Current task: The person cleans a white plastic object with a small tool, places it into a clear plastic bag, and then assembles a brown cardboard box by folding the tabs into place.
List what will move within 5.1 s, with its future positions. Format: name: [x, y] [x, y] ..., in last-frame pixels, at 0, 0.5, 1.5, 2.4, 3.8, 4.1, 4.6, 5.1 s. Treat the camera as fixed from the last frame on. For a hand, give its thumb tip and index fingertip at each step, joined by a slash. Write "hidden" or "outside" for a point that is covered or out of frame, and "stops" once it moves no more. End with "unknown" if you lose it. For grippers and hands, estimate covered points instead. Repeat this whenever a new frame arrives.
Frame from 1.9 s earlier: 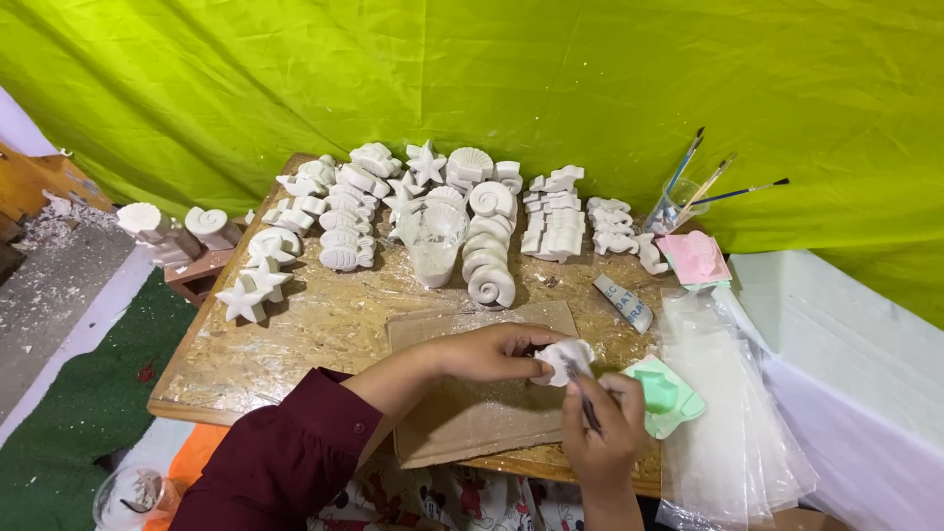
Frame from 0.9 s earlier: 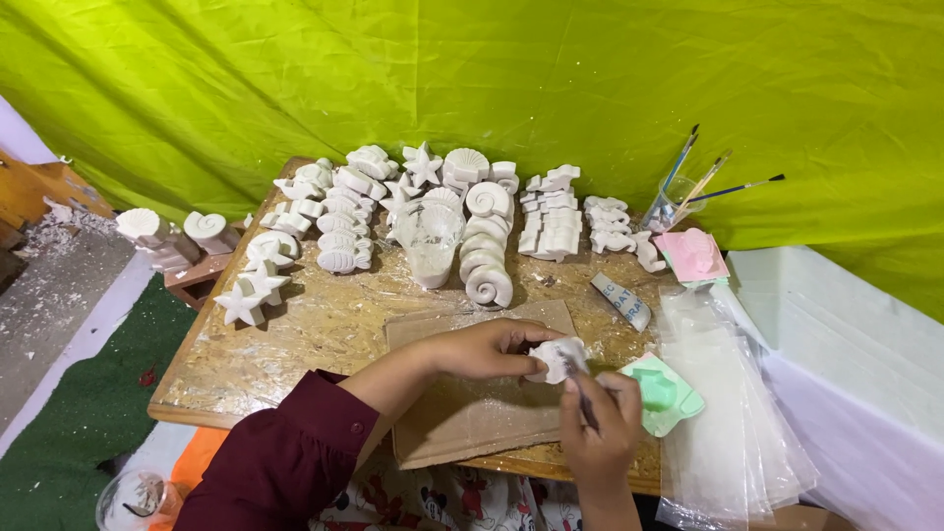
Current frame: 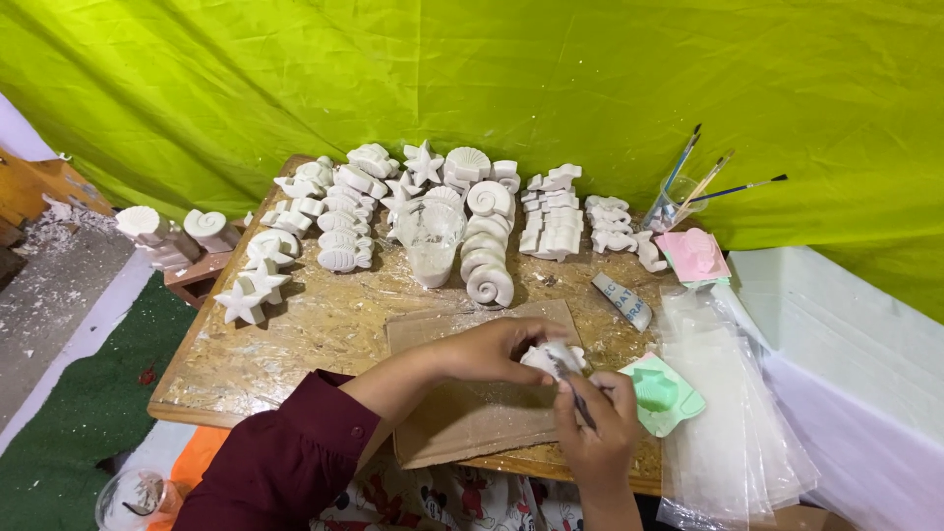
white plaster fish figure: [552, 360] [551, 351] [555, 354] [555, 355] [542, 340] [526, 362] [515, 376] [513, 372]
small metal scraper blade: [572, 383] [569, 376] [577, 377] [586, 370] [590, 370] [573, 375] [560, 378] [560, 378]
left hand: [540, 383]/[576, 339] [550, 370]/[550, 343] [541, 375]/[561, 345] [543, 372]/[559, 341] [538, 314]/[549, 313] [543, 316]/[549, 364] [537, 321]/[534, 337] [527, 303]/[532, 316]
right hand: [561, 390]/[568, 373] [562, 385]/[568, 365] [564, 383]/[572, 367] [575, 379]/[581, 365] [583, 383]/[588, 368] [563, 392]/[570, 368] [555, 393]/[557, 370] [555, 392]/[556, 372]

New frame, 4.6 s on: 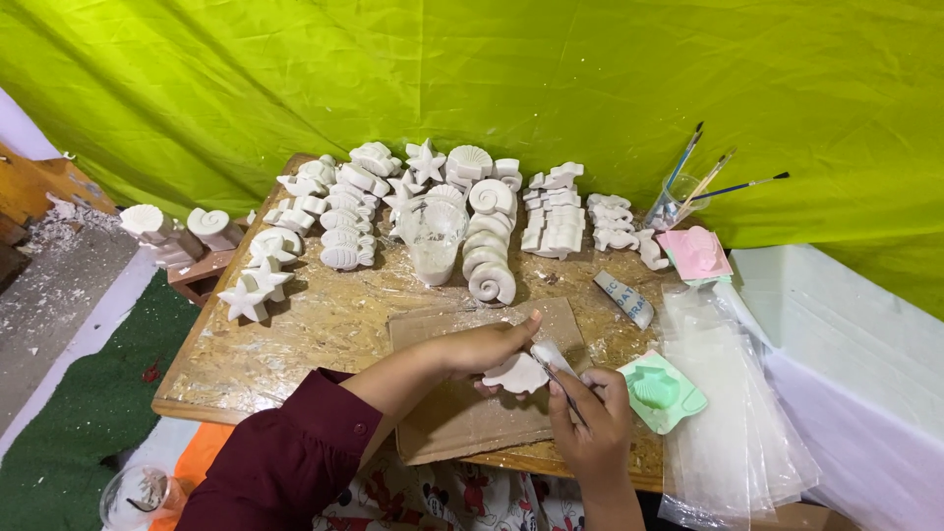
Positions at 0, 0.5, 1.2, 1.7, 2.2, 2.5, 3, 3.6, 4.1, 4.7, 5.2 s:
white plaster fish figure: [516, 373] [514, 369] [513, 371] [513, 365] [526, 341] [523, 333] [522, 319] [511, 319] [517, 295] [512, 277] [510, 297]
small metal scraper blade: [562, 375] [562, 374] [557, 371] [560, 371] [583, 367] stops
left hand: [539, 317]/[535, 334] [528, 300]/[534, 314] [526, 298]/[531, 307] [528, 298]/[533, 306] [546, 334]/[555, 336] [548, 333]/[550, 331] [544, 320]/[528, 279] [522, 280]/[531, 295] [507, 267]/[533, 289] [531, 313]/[519, 244] [506, 262]/[528, 277]
right hand: [556, 389]/[558, 367] [556, 389]/[557, 368] [551, 389]/[549, 369] [551, 387]/[556, 364] [579, 382]/[583, 365] stops

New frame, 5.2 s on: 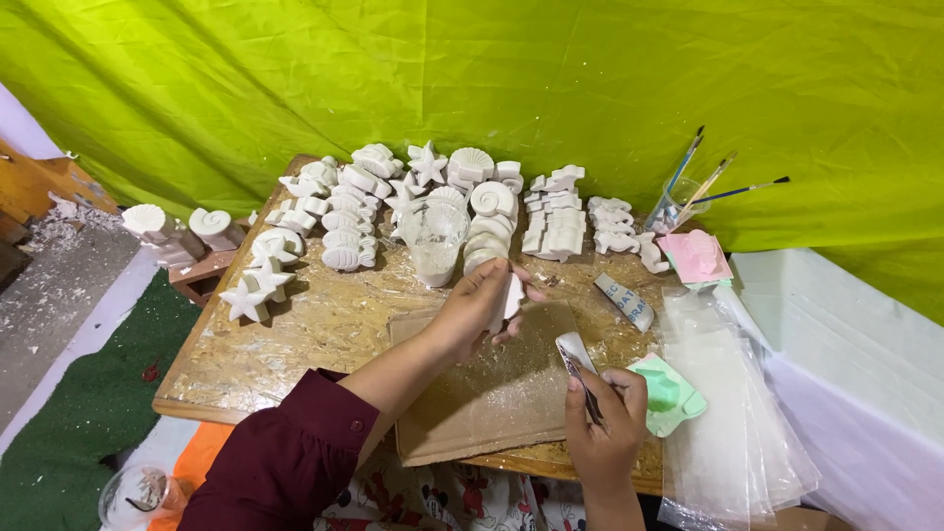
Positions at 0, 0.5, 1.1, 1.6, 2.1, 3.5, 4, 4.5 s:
white plaster fish figure: [509, 298] [514, 292] [509, 303] [499, 309] [509, 306] [533, 338] stops
small metal scraper blade: [581, 372] [578, 372] [581, 374] [580, 374] [580, 374] [564, 373] [550, 380] [552, 376]
left hand: [505, 263]/[527, 278] [538, 314]/[536, 276] [515, 269]/[533, 286] [518, 283]/[518, 294] [517, 279]/[539, 283] [535, 301]/[565, 342] [526, 299]/[540, 385] [520, 288]/[560, 351]
right hand: [576, 384]/[579, 368] [576, 386]/[580, 367] [579, 386]/[581, 368] [580, 388]/[582, 368] [578, 388]/[581, 370] [559, 393]/[561, 366] [543, 403]/[543, 377] [547, 396]/[546, 372]

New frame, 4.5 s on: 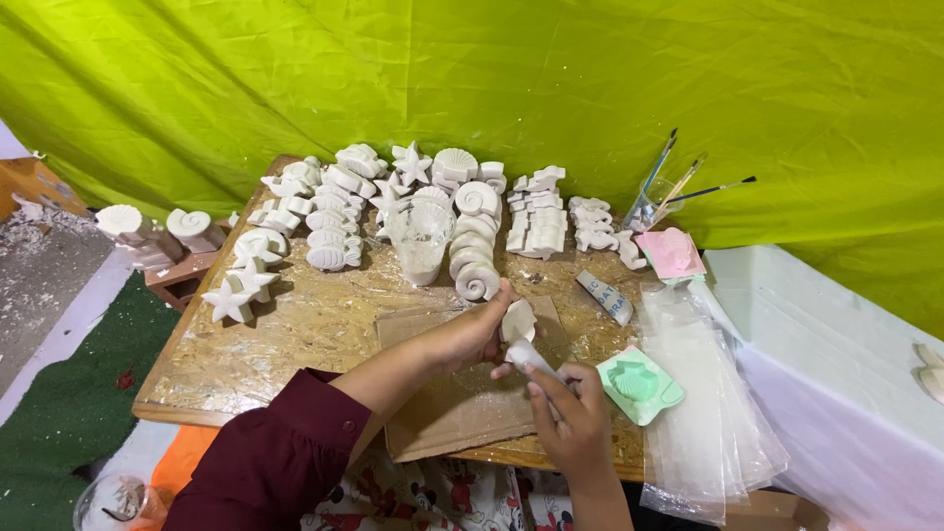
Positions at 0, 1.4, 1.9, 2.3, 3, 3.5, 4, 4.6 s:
white plaster fish figure: [518, 326] [506, 306] [505, 305] [505, 302] [472, 259] [479, 252] [506, 263] [531, 255]
small metal scraper blade: [537, 370] [556, 371] stops
clear plastic bag: hidden hidden [706, 399] [723, 386] [550, 201] [533, 286] [529, 312] [538, 301]
left hand: [506, 284]/[545, 345] [514, 285]/[533, 282] [513, 286]/[526, 285] [508, 279]/[520, 292] [472, 247]/[482, 237] [473, 241]/[492, 228] [512, 293]/[513, 224] [505, 280]/[508, 252]
right hand: [533, 389]/[532, 366] [697, 418]/[709, 390] [715, 436]/[725, 445] [777, 423]/[780, 423] [578, 231]/[581, 227] [564, 260]/[543, 267] [506, 262]/[504, 272] [538, 250]/[528, 257]

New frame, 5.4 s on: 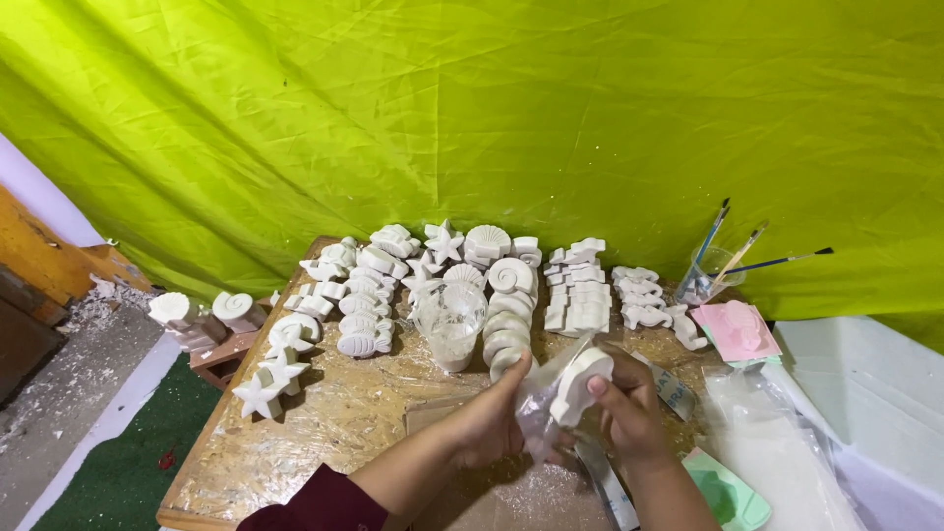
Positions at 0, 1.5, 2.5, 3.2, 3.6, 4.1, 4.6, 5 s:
white plaster fish figure: [580, 385] [609, 336] [634, 338] [603, 340] [591, 335] [578, 346] [563, 366] [552, 374]
clear plastic bag: [547, 404] [521, 406] [537, 400] [525, 424] [515, 425] [515, 441] stops
left hand: [534, 352]/[586, 382] [481, 335]/[507, 319] [451, 330]/[493, 364] [546, 388]/[535, 387] [543, 396]/[527, 325] [533, 377]/[532, 367] [526, 360]/[530, 368] [530, 362]/[532, 369]
right hand: [590, 382]/[585, 382] [587, 341]/[637, 333] [604, 365]/[620, 332] [635, 330]/[591, 311] [583, 342]/[588, 317] [561, 362]/[578, 323] [562, 366]/[566, 342] [543, 375]/[550, 349]

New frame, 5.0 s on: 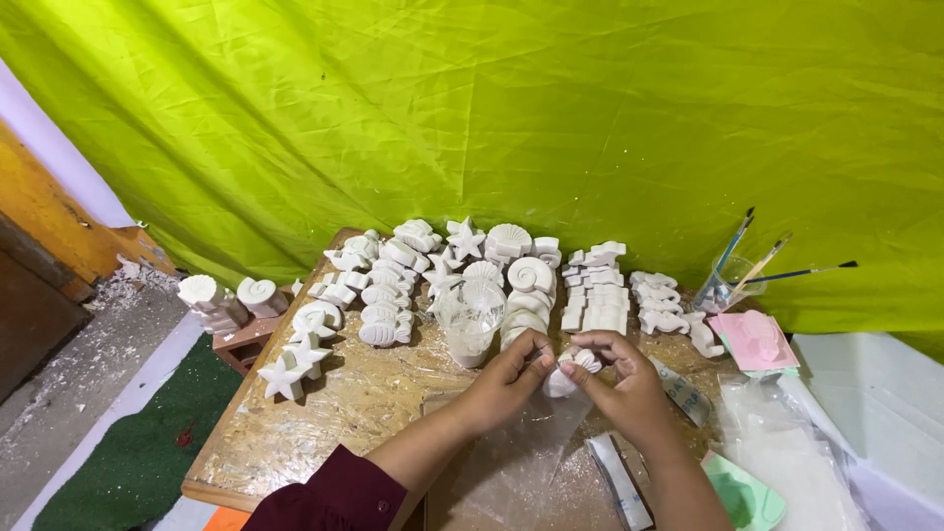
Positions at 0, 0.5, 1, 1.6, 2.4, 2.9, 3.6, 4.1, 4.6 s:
white plaster fish figure: [571, 372] [560, 378] [554, 376] [558, 367] [564, 373] [575, 393] [553, 422] [539, 435] [574, 347]
clear plastic bag: [528, 440] [530, 440] [525, 441] [537, 438] [597, 449] [601, 444] [550, 420] [543, 402] [623, 328]
left hand: [551, 358]/[552, 366] [548, 357]/[554, 353] [537, 343]/[544, 349] [554, 363]/[541, 349] [563, 362]/[567, 352] [565, 383]/[572, 371] [539, 351]/[551, 333] [529, 341]/[532, 323] [551, 371]/[544, 324]
right hand: [562, 372]/[569, 347] [569, 359]/[568, 360] [559, 374]/[559, 363] [581, 356]/[570, 347] [596, 349]/[597, 331] [596, 352]/[597, 339] [537, 425]/[546, 409] [540, 427]/[540, 412] [597, 346]/[600, 345]

